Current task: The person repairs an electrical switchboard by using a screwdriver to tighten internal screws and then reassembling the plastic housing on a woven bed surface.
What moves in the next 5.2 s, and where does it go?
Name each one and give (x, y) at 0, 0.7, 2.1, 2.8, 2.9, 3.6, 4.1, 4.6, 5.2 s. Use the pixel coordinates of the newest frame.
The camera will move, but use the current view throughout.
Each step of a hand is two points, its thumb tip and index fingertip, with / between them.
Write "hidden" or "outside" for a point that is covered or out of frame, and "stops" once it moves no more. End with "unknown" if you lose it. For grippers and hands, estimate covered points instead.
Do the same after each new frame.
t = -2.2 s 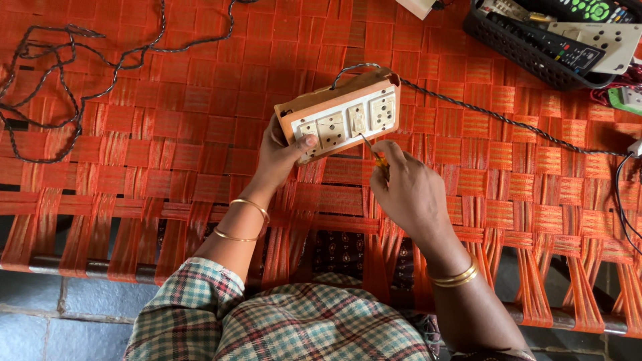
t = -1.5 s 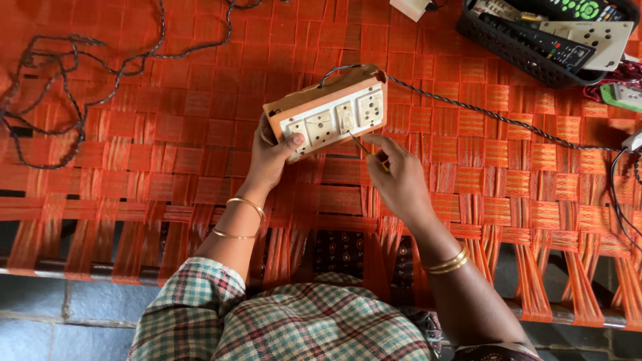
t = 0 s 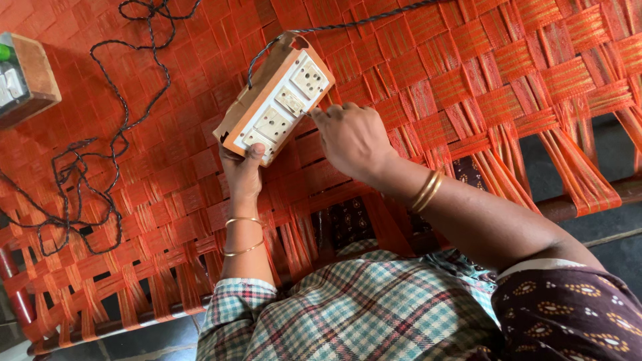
yellow-handled screwdriver: (313, 117) hidden (292, 143) (312, 148) (309, 144) (321, 132) (305, 145) (320, 151) (306, 163)
left hand: (259, 147)/(240, 124) (245, 144)/(230, 119) (257, 138)/(243, 105) (264, 135)/(250, 106) (263, 134)/(250, 107) (262, 132)/(255, 109) (235, 115)/(237, 103) (254, 126)/(226, 97) (259, 127)/(232, 96)
right hand: (328, 128)/(320, 114) (305, 171)/(299, 149) (302, 149)/(294, 150) (307, 132)/(291, 136) (306, 134)/(291, 137) (322, 123)/(312, 118) (306, 146)/(302, 144) (308, 136)/(300, 142) (300, 173)/(294, 168)

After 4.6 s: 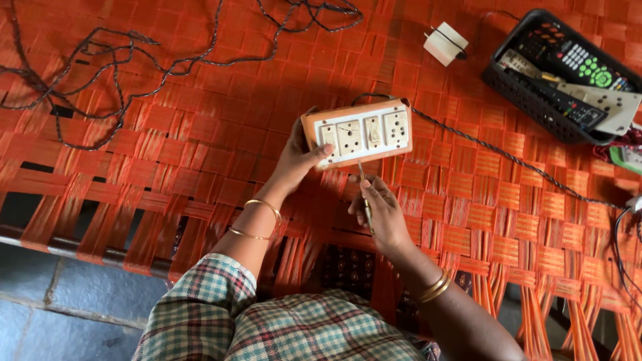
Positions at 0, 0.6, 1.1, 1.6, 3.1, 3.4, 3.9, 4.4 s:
orange and white switchboard: (357, 132) (361, 136) (360, 137) (371, 143) (359, 131) (360, 126) (367, 127) (367, 131)
yellow-handled screwdriver: (365, 199) (347, 201) (432, 156) (434, 148) (430, 146) stops
left hand: (330, 147)/(315, 111) (333, 150)/(320, 113) (335, 156)/(320, 111) (341, 167)/(337, 130) (295, 115)/(325, 131) (289, 113)/(325, 129) (323, 139)/(314, 108) (328, 152)/(312, 108)
right hand: (366, 182)/(352, 182) (339, 205)/(331, 198) (416, 158)/(418, 150) (422, 154)/(425, 140) (418, 150)/(418, 137) (416, 150)/(415, 140) (416, 151)/(418, 139) (418, 153)/(420, 145)

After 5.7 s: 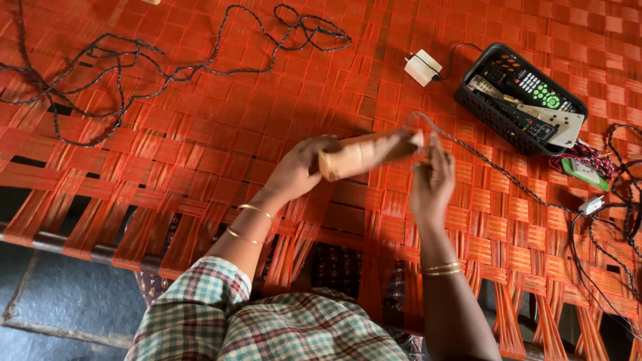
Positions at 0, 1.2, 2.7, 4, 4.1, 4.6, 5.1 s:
orange and white switchboard: (369, 152) (384, 170) (369, 160) (327, 132) (329, 133) (338, 136) (342, 137)
yellow-handled screwdriver: (434, 152) (449, 153) (438, 162) (371, 192) (376, 184) (376, 179) (348, 190)
twisted black switchboard cord: (492, 163) (530, 158) (513, 141) (455, 193) stops
left hand: (328, 170)/(332, 141) (326, 175)/(364, 145) (341, 166)/(338, 147) (291, 135)/(294, 131) (294, 136)/(295, 131) (308, 142)/(304, 129) (314, 147)/(309, 131)
right hand: (419, 162)/(434, 134) (441, 163)/(447, 147) (439, 159)/(437, 144) (364, 195)/(360, 178) (373, 189)/(371, 173) (376, 182)/(370, 162) (350, 194)/(346, 177)

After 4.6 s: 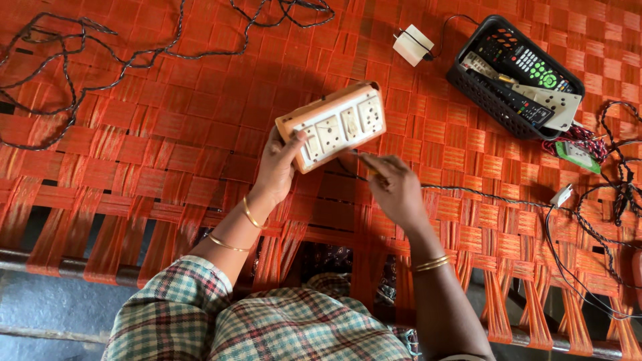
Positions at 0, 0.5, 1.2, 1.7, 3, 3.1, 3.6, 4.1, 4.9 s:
yellow-handled screwdriver: (373, 171) (344, 184) (338, 188) (340, 190) (402, 164) (402, 165) (385, 167) (383, 166) (416, 158)
left hand: (300, 135)/(296, 119) (307, 140)/(301, 120) (308, 140)/(302, 121) (309, 140)/(304, 122) stops
right hand: (373, 175)/(367, 154) (346, 190)/(342, 170) (338, 193)/(333, 171) (339, 192)/(334, 169) (397, 165)/(400, 149) (395, 165)/(397, 150) (381, 168)/(382, 153) (379, 169)/(379, 155) (417, 165)/(421, 150)

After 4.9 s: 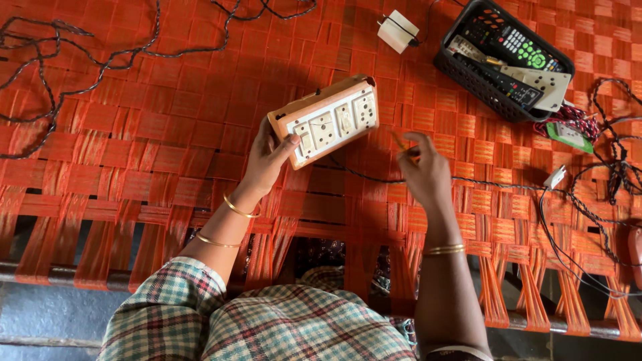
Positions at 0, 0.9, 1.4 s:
orange and white switchboard: (325, 121) (315, 115) (321, 134)
yellow-handled screwdriver: (403, 145) (443, 112) (443, 112)
left hand: (296, 137)/(288, 113) (290, 131)/(279, 113) (278, 122)/(274, 105)
right hand: (405, 152)/(409, 136) (345, 168)/(348, 164) (324, 213)/(313, 192)

